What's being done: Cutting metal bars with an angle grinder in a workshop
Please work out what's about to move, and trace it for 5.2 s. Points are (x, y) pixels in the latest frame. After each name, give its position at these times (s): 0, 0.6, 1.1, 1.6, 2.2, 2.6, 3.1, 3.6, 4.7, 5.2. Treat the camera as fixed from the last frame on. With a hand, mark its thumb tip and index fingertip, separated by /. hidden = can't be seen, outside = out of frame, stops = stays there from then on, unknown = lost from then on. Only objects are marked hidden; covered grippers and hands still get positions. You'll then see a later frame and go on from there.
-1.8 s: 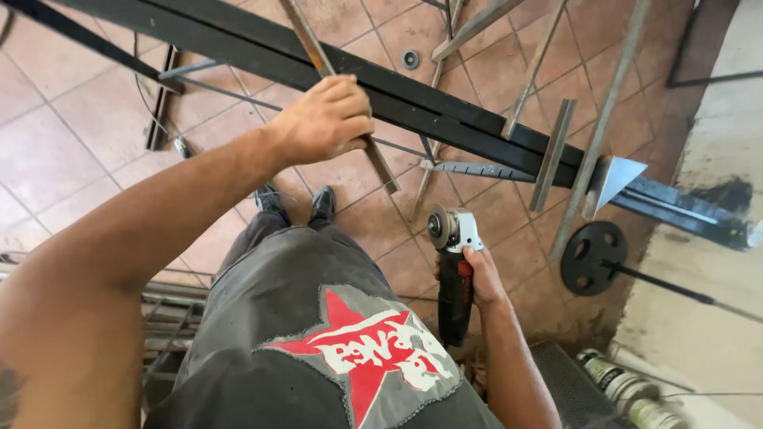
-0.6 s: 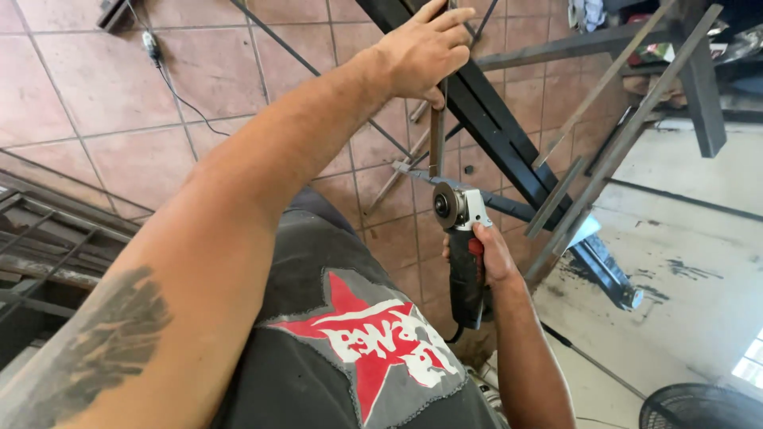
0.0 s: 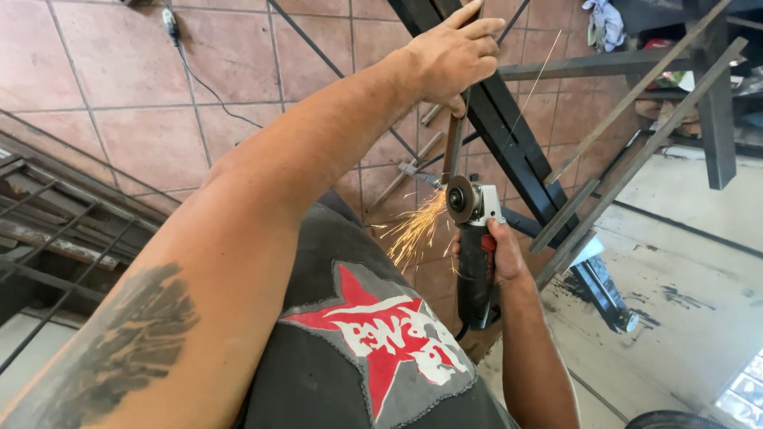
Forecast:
right hand: (489, 219)/(462, 224) (490, 217)/(454, 231) (492, 216)/(457, 221) (491, 219)/(453, 228) (486, 222)/(457, 236) (490, 219)/(458, 226) (494, 210)/(462, 221) (490, 215)/(457, 226) (491, 208)/(461, 223) (496, 212)/(487, 217)

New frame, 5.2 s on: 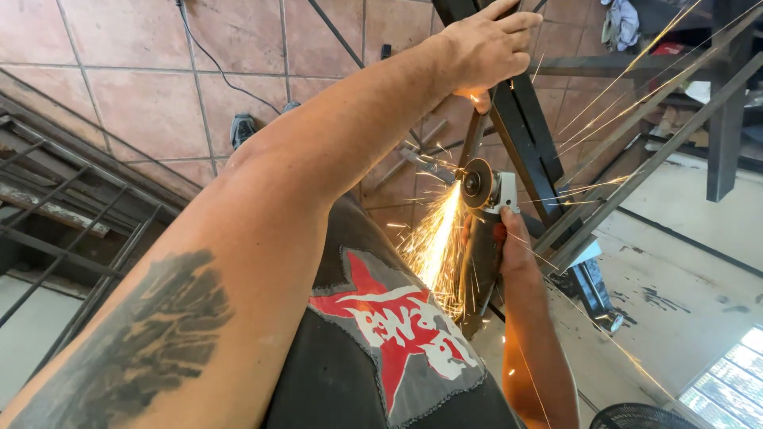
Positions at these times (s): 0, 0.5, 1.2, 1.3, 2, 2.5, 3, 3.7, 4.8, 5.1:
angle grinder: (485, 236) (480, 243) (483, 234) (484, 234) (483, 235) (479, 237) (475, 248) (475, 244) (473, 239) (469, 236)
right hand: (507, 210)/(496, 214) (496, 217)/(466, 232) (503, 206)/(471, 223) (507, 209)/(497, 214) (501, 210)/(474, 218) (496, 209)/(468, 216) (488, 221)/(470, 223) (490, 218)/(465, 221) (487, 211)/(460, 223) (483, 207)/(456, 219)

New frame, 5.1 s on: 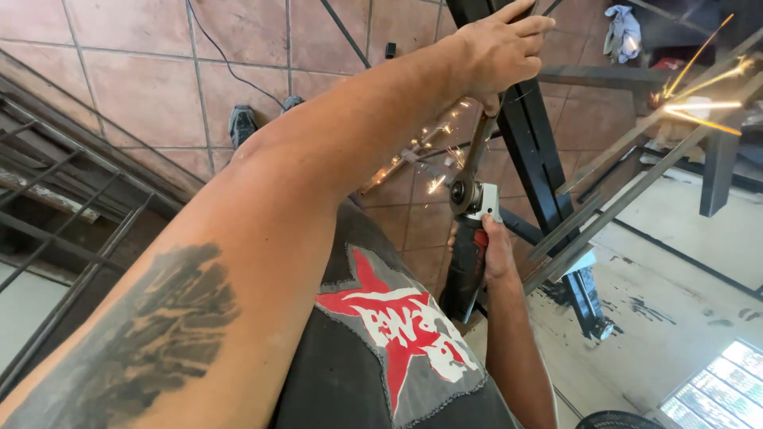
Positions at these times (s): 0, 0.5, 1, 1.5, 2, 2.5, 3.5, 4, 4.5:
angle grinder: (469, 243) (464, 251) (464, 252) (464, 246) (444, 281) (498, 282) (585, 41) (567, 76) (566, 80)
long rusty angle bar: (486, 124) (483, 126) (484, 126) (483, 126) (481, 11) outside outside stops
short dark angle bar: (564, 228) (564, 228) (564, 228) (564, 228) (564, 228) (564, 228) (514, 209) (501, 181) (510, 170)
left hand: (487, 117)/(524, 68) (487, 114)/(527, 66) (487, 110)/(527, 65) (486, 112)/(526, 63) (510, 106)/(528, 74) (526, 103)/(539, 69) (543, 93)/(548, 30) (538, 104)/(541, 54) (535, 125)/(553, 70)
right hand: (484, 215)/(457, 226) (481, 227)/(455, 231) (481, 227)/(458, 231) (482, 220)/(459, 223) (455, 276)/(443, 258) (512, 281)/(505, 258) (518, 201)/(523, 204) (506, 168)/(508, 174) (508, 166)/(507, 170)

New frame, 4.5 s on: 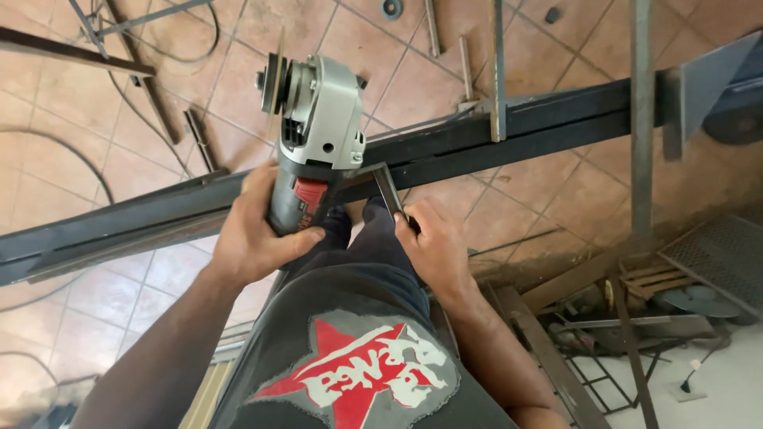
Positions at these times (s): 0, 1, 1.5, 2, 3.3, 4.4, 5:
angle grinder: (308, 161) (313, 161) (318, 163) (321, 161) (365, 205) (359, 354) (382, 342)
long rusty angle bar: (197, 228) (197, 228) (197, 228) (197, 228) (197, 228) (109, 215) (99, 224)
short dark angle bar: (399, 217) (397, 215) (396, 216) (397, 215) (551, 116) stops
left hand: (323, 238)/(294, 171) (326, 240)/(304, 201) (325, 240)/(305, 188) (328, 237)/(309, 184) (306, 275)/(297, 210) (88, 231)/(89, 232) (118, 231)/(123, 237)
right hand: (397, 212)/(403, 211) (398, 214)/(405, 220) (397, 216)/(404, 220) (398, 215)/(405, 217) (353, 227)/(349, 168) (353, 379)/(359, 321) (374, 366)/(368, 325)

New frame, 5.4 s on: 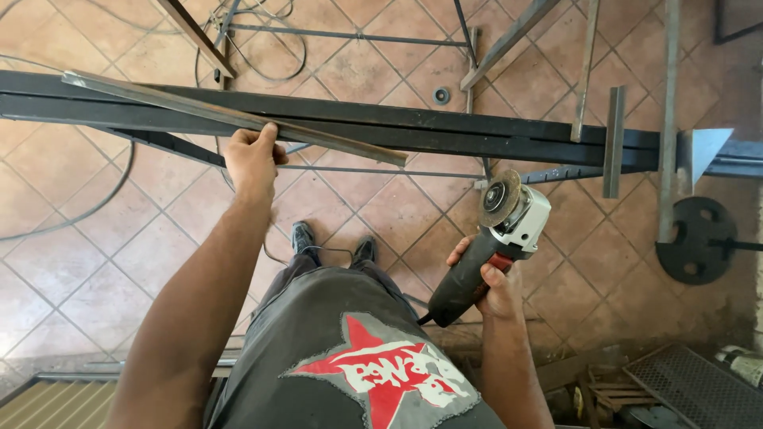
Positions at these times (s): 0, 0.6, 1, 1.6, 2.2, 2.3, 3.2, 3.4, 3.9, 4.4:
angle grinder: (489, 250) (499, 254) (497, 269) (486, 249) (465, 217) (464, 218) (462, 214) (462, 213) (463, 209) (483, 240)
long rusty angle bar: (238, 118) (240, 121) (261, 115) (262, 111) (252, 112) (252, 112) (246, 111) stops
left hand: (273, 128)/(269, 138) (336, 140)/(322, 135) (363, 123)/(351, 123) (369, 138)/(358, 129) (363, 118)/(350, 126) (364, 117)/(351, 125) (362, 116)/(353, 123) (362, 116)/(354, 124) (364, 117)/(355, 123) (370, 131)/(357, 132)
right hand: (485, 266)/(472, 243) (501, 262)/(498, 235) (502, 268)/(495, 243) (512, 219)/(467, 231) (485, 179)/(451, 205) (484, 178)/(451, 203) (483, 173)/(447, 201) (483, 173)/(448, 201) (480, 170)/(446, 198) (512, 207)/(467, 220)

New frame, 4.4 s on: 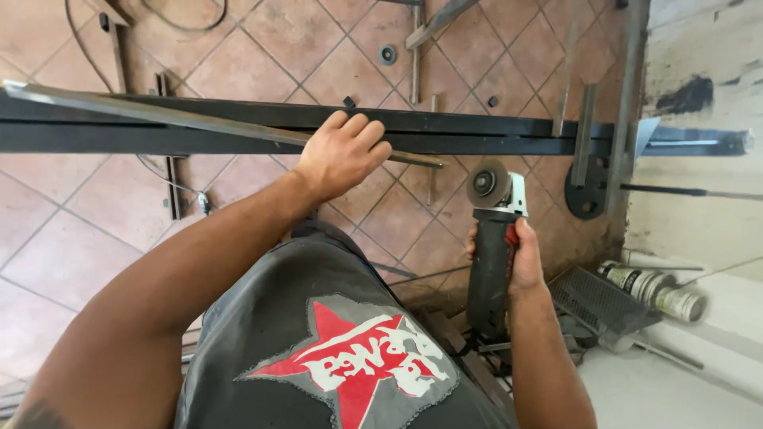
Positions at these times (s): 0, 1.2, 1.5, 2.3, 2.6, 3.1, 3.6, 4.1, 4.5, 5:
angle grinder: (494, 244) (472, 238) (472, 237) (471, 232) (470, 244) (470, 232) (473, 227) (474, 221) (473, 230) (473, 221)
left hand: (390, 149)/(376, 151) (391, 140)/(385, 144) stops
right hand: (521, 215)/(475, 224) (487, 207)/(460, 219) (488, 206)/(456, 222) (493, 200)/(453, 218) (484, 215)/(454, 227) (486, 203)/(456, 215) (490, 200)/(454, 216) (493, 191)/(456, 209) (486, 205)/(455, 221) (493, 194)/(456, 210)

